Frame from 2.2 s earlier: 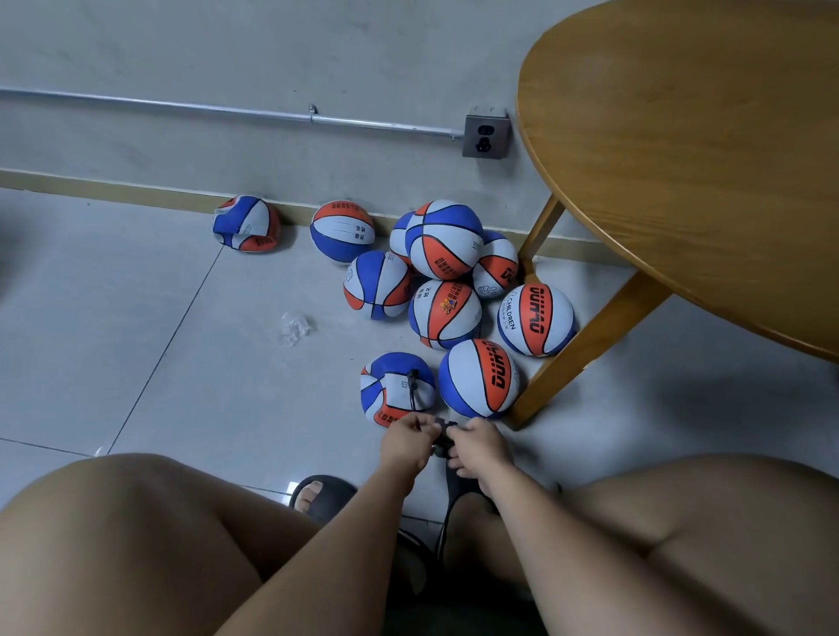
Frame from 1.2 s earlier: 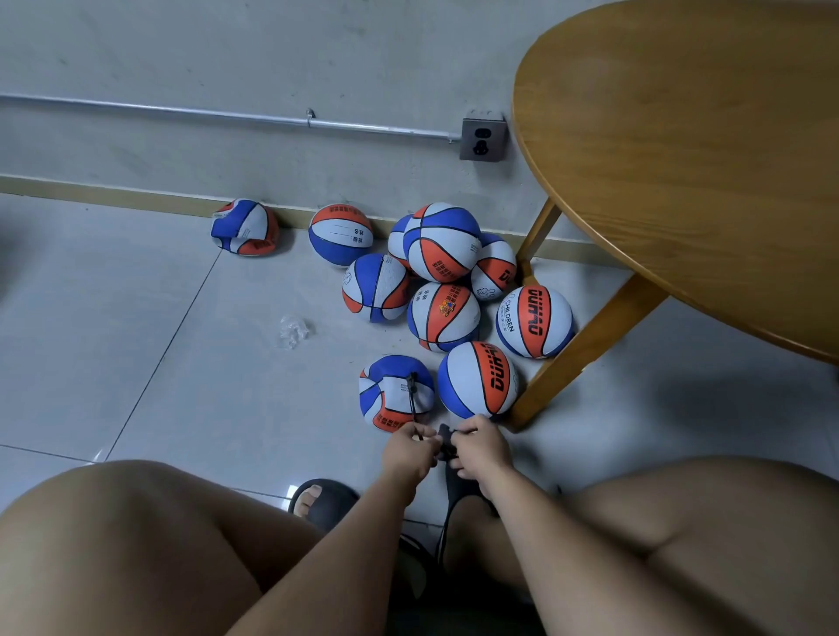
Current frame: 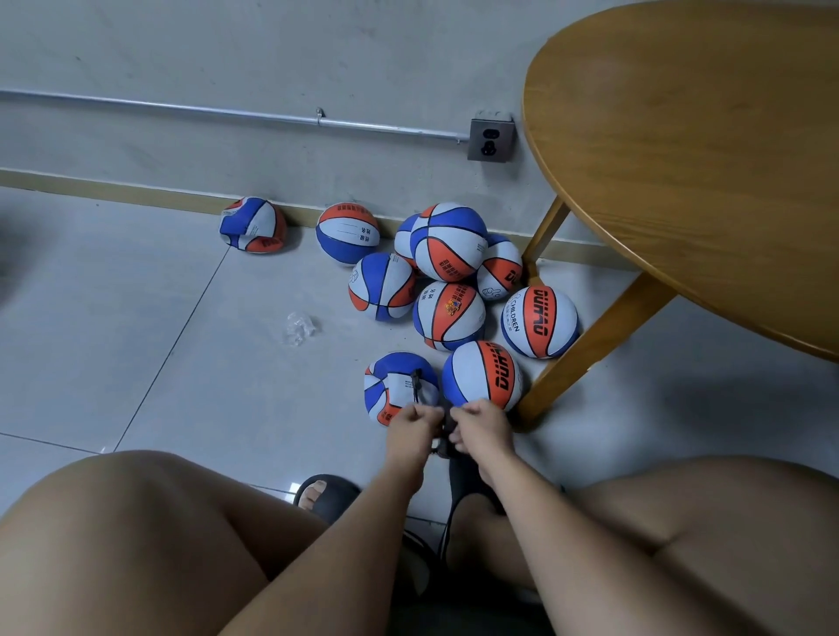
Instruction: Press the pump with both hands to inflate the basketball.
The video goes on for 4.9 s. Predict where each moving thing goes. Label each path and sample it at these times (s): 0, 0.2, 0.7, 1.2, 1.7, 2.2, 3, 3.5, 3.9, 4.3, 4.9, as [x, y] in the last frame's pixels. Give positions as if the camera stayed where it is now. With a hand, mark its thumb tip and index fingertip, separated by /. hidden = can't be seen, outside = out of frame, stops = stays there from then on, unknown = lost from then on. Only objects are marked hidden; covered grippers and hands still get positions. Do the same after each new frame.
black hand air pump: [446, 433] [444, 413] [450, 438] [447, 415] [453, 440] [450, 418] [446, 429] [445, 426] [449, 444] [449, 412] [449, 441]
left hand: [437, 420]/[436, 423] [437, 384]/[434, 388] [443, 435]/[439, 438] [439, 392]/[430, 397] [447, 429]/[436, 438] [447, 394]/[439, 398] [440, 420]/[439, 419] [441, 412]/[442, 412] [446, 436]/[436, 447] [446, 381]/[441, 391] [444, 438]/[442, 442]
right hand: [456, 415]/[456, 418] [452, 379]/[454, 383] [455, 436]/[462, 439] [459, 387]/[458, 390] [461, 431]/[463, 439] [460, 390]/[459, 395] [457, 417]/[455, 425] [460, 413]/[458, 418] [459, 441]/[455, 453] [460, 384]/[458, 394] [458, 438]/[452, 447]

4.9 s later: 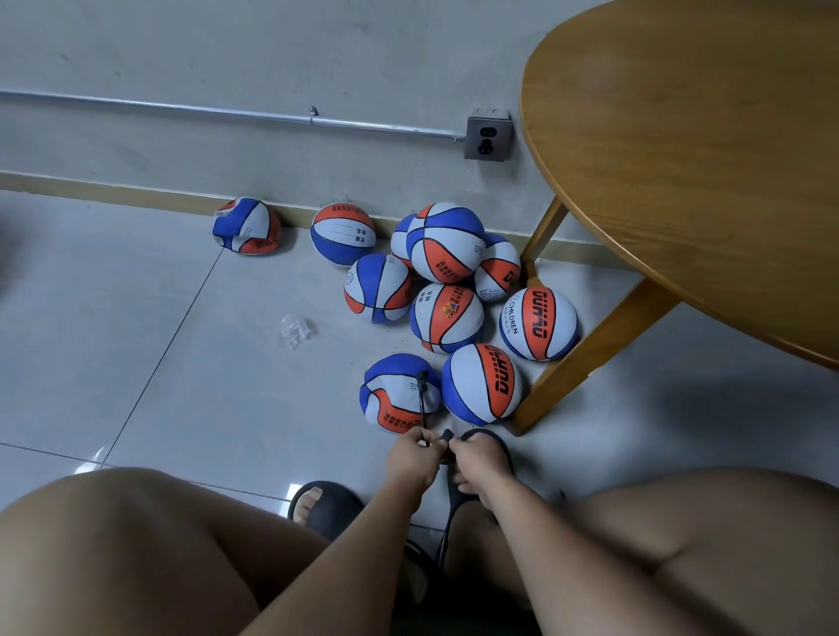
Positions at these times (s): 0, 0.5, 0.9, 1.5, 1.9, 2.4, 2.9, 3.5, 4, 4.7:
black hand air pump: [447, 447] [443, 420] [443, 443] [439, 421] [436, 442] [439, 434] [440, 437] [441, 431] stops
left hand: [443, 444]/[440, 448] [442, 391]/[444, 397] [435, 432]/[437, 436] [432, 393]/[429, 397] [426, 429]/[429, 433] [430, 417]/[429, 424] [429, 422]/[429, 426] [433, 410]/[435, 419] [435, 417]/[440, 422] [434, 408]/[433, 417]
right hand: [457, 444]/[451, 454] [452, 391]/[453, 401] [449, 433]/[449, 443] [445, 391]/[447, 406] [441, 427]/[443, 443] [440, 416]/[437, 429] [448, 425]/[443, 433] [453, 411]/[449, 421] [455, 416]/[449, 426] [450, 401]/[453, 419]

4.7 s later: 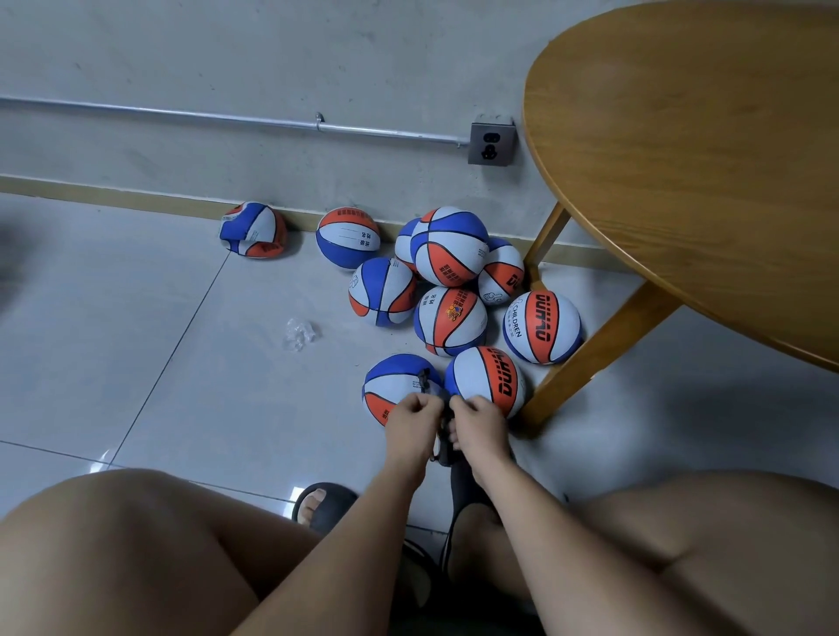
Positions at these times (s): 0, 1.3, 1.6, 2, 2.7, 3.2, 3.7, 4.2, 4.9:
black hand air pump: [446, 428] [445, 417] [444, 434] [448, 451] [447, 437] [446, 448] [445, 427] [446, 447] [445, 427]
left hand: [437, 410]/[436, 419] [437, 393]/[438, 403] [437, 417]/[440, 421] [446, 444]/[447, 449] [442, 421]/[446, 423] [441, 445]/[444, 444] [440, 402]/[445, 405] [442, 440]/[443, 441] [439, 403]/[442, 411]
right hand: [453, 403]/[456, 422] [451, 392]/[451, 394] [453, 419]/[451, 420] [458, 448]/[455, 455] [454, 421]/[449, 420] [451, 446]/[451, 455] [452, 404]/[452, 411] [453, 444]/[453, 457] [456, 406]/[456, 415]

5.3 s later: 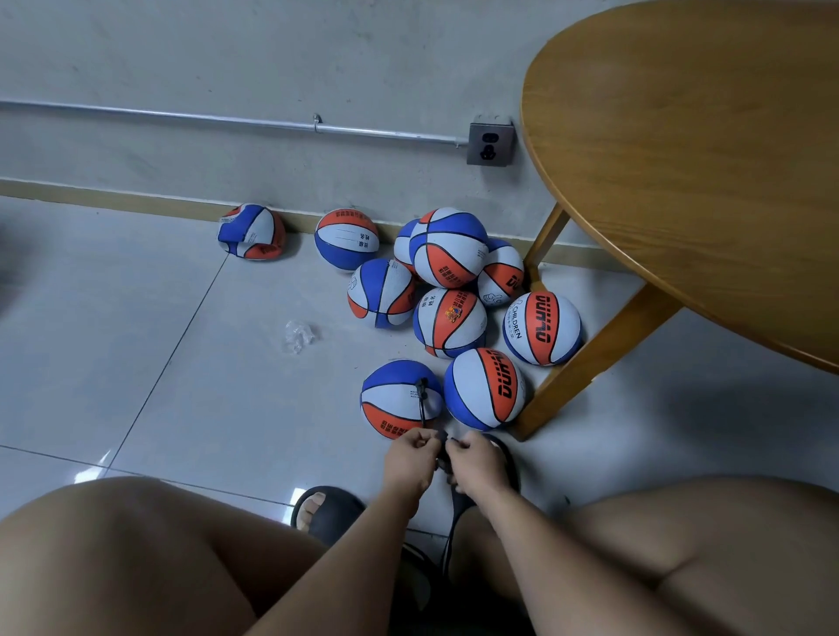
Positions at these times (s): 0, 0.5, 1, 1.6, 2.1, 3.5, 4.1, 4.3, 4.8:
black hand air pump: [444, 450] [443, 429] [444, 442] [444, 434] [443, 440] [444, 451] [445, 424] [444, 430] [443, 455]
left hand: [436, 444]/[443, 445] [439, 401]/[438, 416] [435, 430]/[444, 430] [436, 416]/[443, 423] [434, 425]/[441, 425] [437, 445]/[443, 447] [442, 397]/[449, 399] [440, 408]/[447, 411] [437, 452]/[444, 451]
right hand: [452, 443]/[453, 455] [452, 403]/[456, 416] [452, 422]/[455, 434] [452, 412]/[456, 424] [450, 424]/[454, 434] [454, 447]/[456, 456] [451, 392]/[459, 409] [451, 406]/[456, 418] [449, 449]/[451, 463]

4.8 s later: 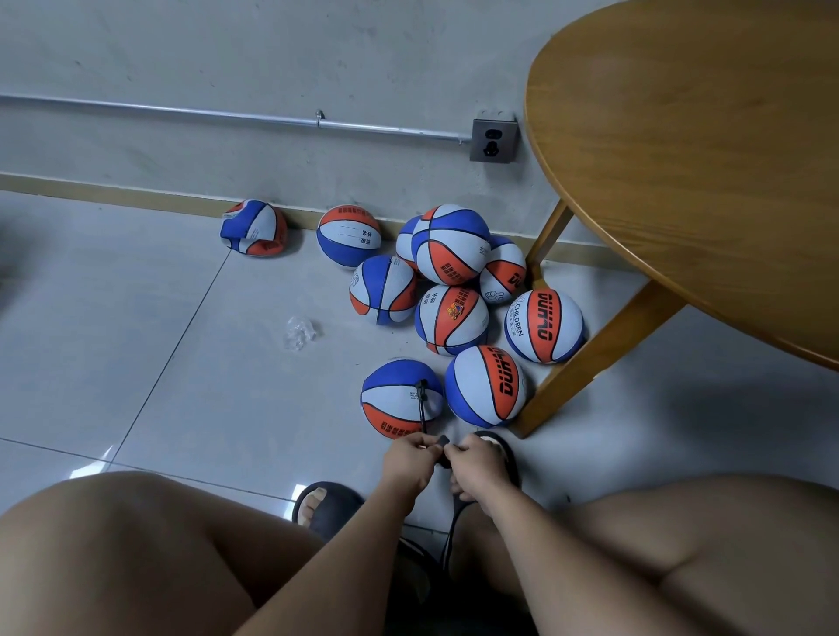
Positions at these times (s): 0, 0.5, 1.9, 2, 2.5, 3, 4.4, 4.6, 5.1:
black hand air pump: [444, 451] [445, 421] [444, 426] [443, 430] [448, 454] [445, 422] [444, 425] [446, 434] [447, 450]
left hand: [438, 448]/[445, 448] [442, 394]/[444, 404] [440, 401]/[450, 404] [439, 412]/[447, 414] [444, 448]/[447, 456] [441, 393]/[440, 403] [442, 393]/[439, 406] [439, 414]/[439, 425] [442, 448]/[440, 449]
right hand: [450, 445]/[452, 459] [451, 392]/[457, 406] [451, 397]/[452, 410] [450, 405]/[452, 420] [454, 447]/[456, 460] [453, 396]/[457, 410] [455, 391]/[457, 412] [455, 413]/[455, 431] [453, 441]/[451, 456]

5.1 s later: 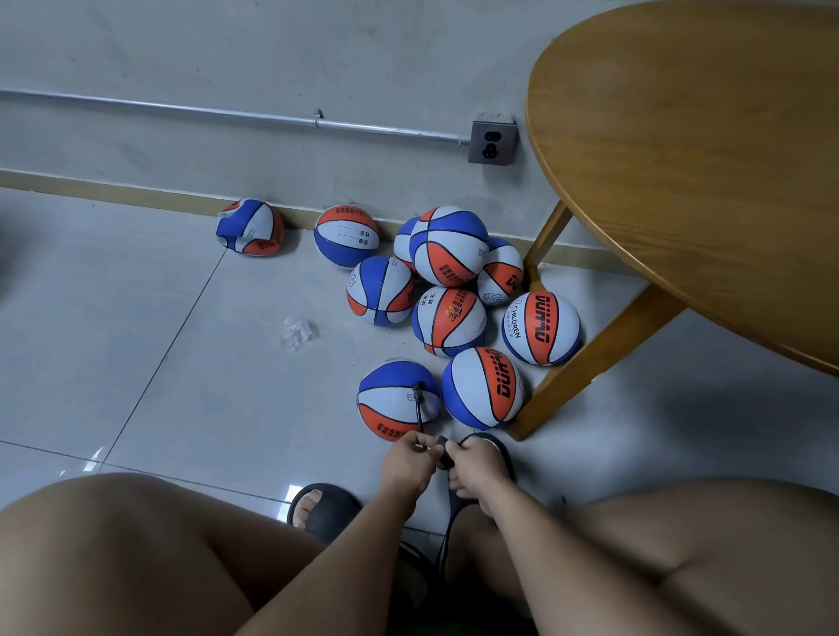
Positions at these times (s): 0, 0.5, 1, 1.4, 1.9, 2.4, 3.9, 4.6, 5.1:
black hand air pump: [444, 452] [442, 427] [446, 450] [441, 436] [441, 429] [442, 455] [442, 452] [439, 435] [441, 455]
left hand: [439, 450]/[437, 452] [441, 404]/[443, 405] [442, 444]/[439, 448] [433, 419]/[437, 426] [433, 405]/[436, 413] [439, 447]/[438, 457] [437, 444]/[433, 454] [431, 418]/[432, 422] [440, 450]/[433, 457]
right hand: [450, 443]/[448, 458] [454, 393]/[452, 412] [453, 440]/[451, 457] [448, 413]/[446, 436] [448, 401]/[445, 425] [447, 445]/[445, 460] [447, 441]/[446, 457] [446, 412]/[447, 431] [446, 445]/[448, 462]

